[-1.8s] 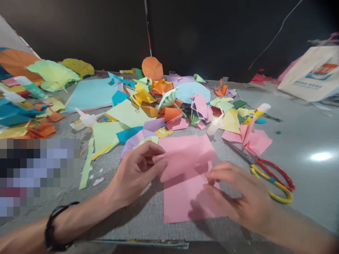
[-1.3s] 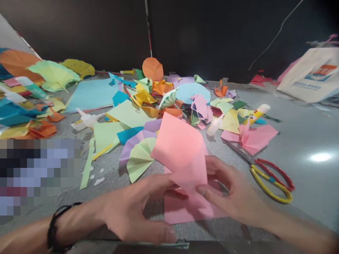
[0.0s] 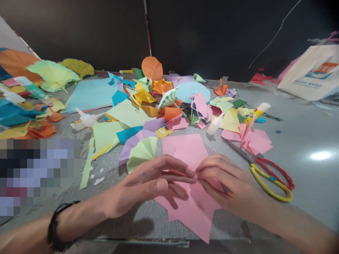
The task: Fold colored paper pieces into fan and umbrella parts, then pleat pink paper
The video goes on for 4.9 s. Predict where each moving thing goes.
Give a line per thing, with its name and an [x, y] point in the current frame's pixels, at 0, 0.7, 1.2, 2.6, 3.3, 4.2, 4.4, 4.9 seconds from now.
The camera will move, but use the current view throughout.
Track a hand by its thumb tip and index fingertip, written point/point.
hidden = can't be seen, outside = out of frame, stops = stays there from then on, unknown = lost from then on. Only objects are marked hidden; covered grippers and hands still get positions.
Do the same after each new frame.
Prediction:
pink paper sheet with pleated edge: [192, 198] [191, 196] [191, 196] [192, 198] [192, 196] [179, 208] stops
left hand: [172, 182]/[189, 171] [172, 251]/[195, 175] outside/[196, 172] [164, 201]/[192, 169] [179, 184]/[180, 162] [173, 167]/[178, 159] [176, 171]/[179, 173] [171, 170]/[176, 169]
right hand: [203, 179]/[199, 181] [203, 178]/[200, 178] [203, 178]/[199, 179] [205, 179]/[203, 179] [205, 165]/[201, 161] [207, 167]/[190, 167] [203, 176]/[189, 177] [203, 171]/[202, 175]

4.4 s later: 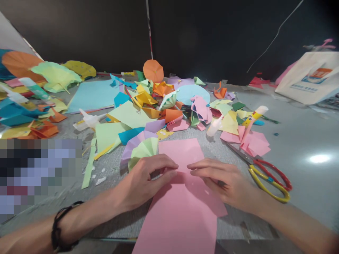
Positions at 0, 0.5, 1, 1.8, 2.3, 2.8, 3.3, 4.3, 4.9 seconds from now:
left hand: [177, 172]/[179, 173] [172, 170]/[177, 169] [173, 169]/[178, 170] [175, 174]/[176, 178] [177, 180]/[180, 176] [182, 187]/[184, 181] [179, 176]/[182, 170] [177, 175]/[179, 174] [177, 179]/[182, 175]
right hand: [203, 176]/[189, 177] [204, 171]/[203, 175] [197, 177]/[189, 178] [196, 180]/[186, 177] [208, 184]/[195, 180] [215, 197]/[193, 182] [206, 183]/[189, 173] [194, 176]/[182, 168] [195, 177]/[183, 170]

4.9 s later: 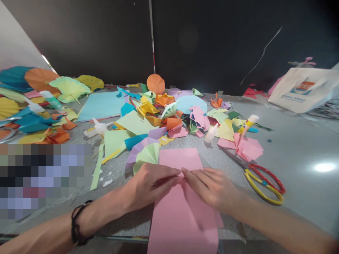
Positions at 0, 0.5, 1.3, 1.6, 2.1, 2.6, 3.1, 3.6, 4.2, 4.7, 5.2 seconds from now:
pink paper sheet with pleated edge: [183, 214] [186, 214] [189, 216] stops
left hand: [178, 180]/[182, 178] [176, 181]/[180, 181] [175, 178]/[179, 183] [174, 183]/[178, 186] [174, 185]/[175, 189] [178, 185]/[177, 191] [175, 188]/[177, 195] [177, 190]/[175, 205] [181, 192]/[180, 197] [177, 191]/[178, 198] [174, 192]/[178, 195]
right hand: [194, 179]/[183, 173] [193, 179]/[183, 176] [193, 181]/[184, 183] [198, 183]/[185, 184] [193, 182]/[185, 187] [193, 184]/[183, 184] [194, 192]/[184, 187] [193, 191]/[185, 186] [196, 196]/[185, 192] [191, 189]/[184, 189] [188, 192]/[183, 192]

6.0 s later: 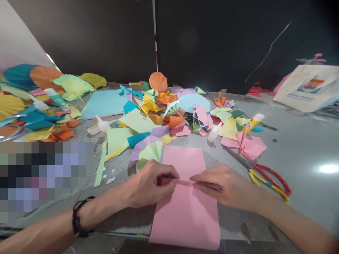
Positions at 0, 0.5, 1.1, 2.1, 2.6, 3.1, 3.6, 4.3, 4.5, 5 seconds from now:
left hand: [170, 184]/[177, 188] [180, 181]/[182, 188] [177, 180]/[186, 177] [178, 182]/[187, 182] [175, 182]/[182, 182] [182, 181]/[187, 184] [179, 174]/[186, 174] [180, 176]/[185, 180] [180, 177]/[184, 180] [179, 177]/[182, 179]
right hand: [197, 185]/[190, 187] [199, 182]/[191, 183] [201, 178]/[190, 179] [193, 185]/[186, 182] [194, 184]/[187, 183] stops

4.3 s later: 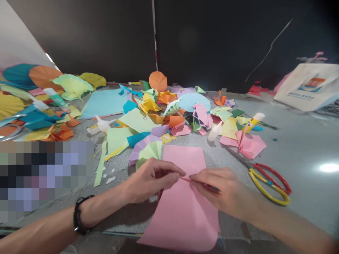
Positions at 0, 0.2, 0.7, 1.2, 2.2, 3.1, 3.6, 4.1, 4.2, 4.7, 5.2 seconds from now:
pink paper sheet with pleated edge: [183, 213] [183, 213] [181, 212] [177, 209] [183, 214] [184, 214] [183, 215] [183, 217] [184, 216] [184, 215] [184, 213]
left hand: [180, 176]/[185, 179] [180, 176]/[184, 179] [179, 177]/[183, 178] [178, 170]/[178, 171] [178, 182]/[183, 185] [179, 184]/[182, 188] [179, 186]/[181, 192] [180, 188]/[181, 194] [181, 188]/[180, 197] [182, 186]/[179, 195] [181, 180]/[177, 191]
right hand: [195, 183]/[187, 183] [194, 182]/[188, 182] [196, 181]/[187, 180] [199, 178]/[191, 179] [198, 183]/[188, 182] [201, 181]/[191, 181] [204, 182]/[192, 183] [197, 186]/[191, 186] [197, 187]/[191, 188] [197, 185]/[191, 185] [197, 181]/[191, 183]

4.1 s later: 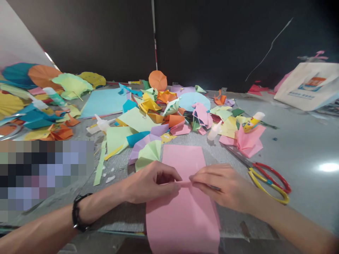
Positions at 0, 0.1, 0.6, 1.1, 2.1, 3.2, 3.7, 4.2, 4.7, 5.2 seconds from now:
left hand: [180, 187]/[181, 193] [181, 188]/[180, 196] [182, 186]/[178, 194] [181, 179]/[177, 190] [174, 183]/[181, 187] [172, 184]/[176, 192] [175, 187]/[178, 195] [177, 186]/[174, 198] [176, 184]/[178, 189] [176, 181]/[181, 183]

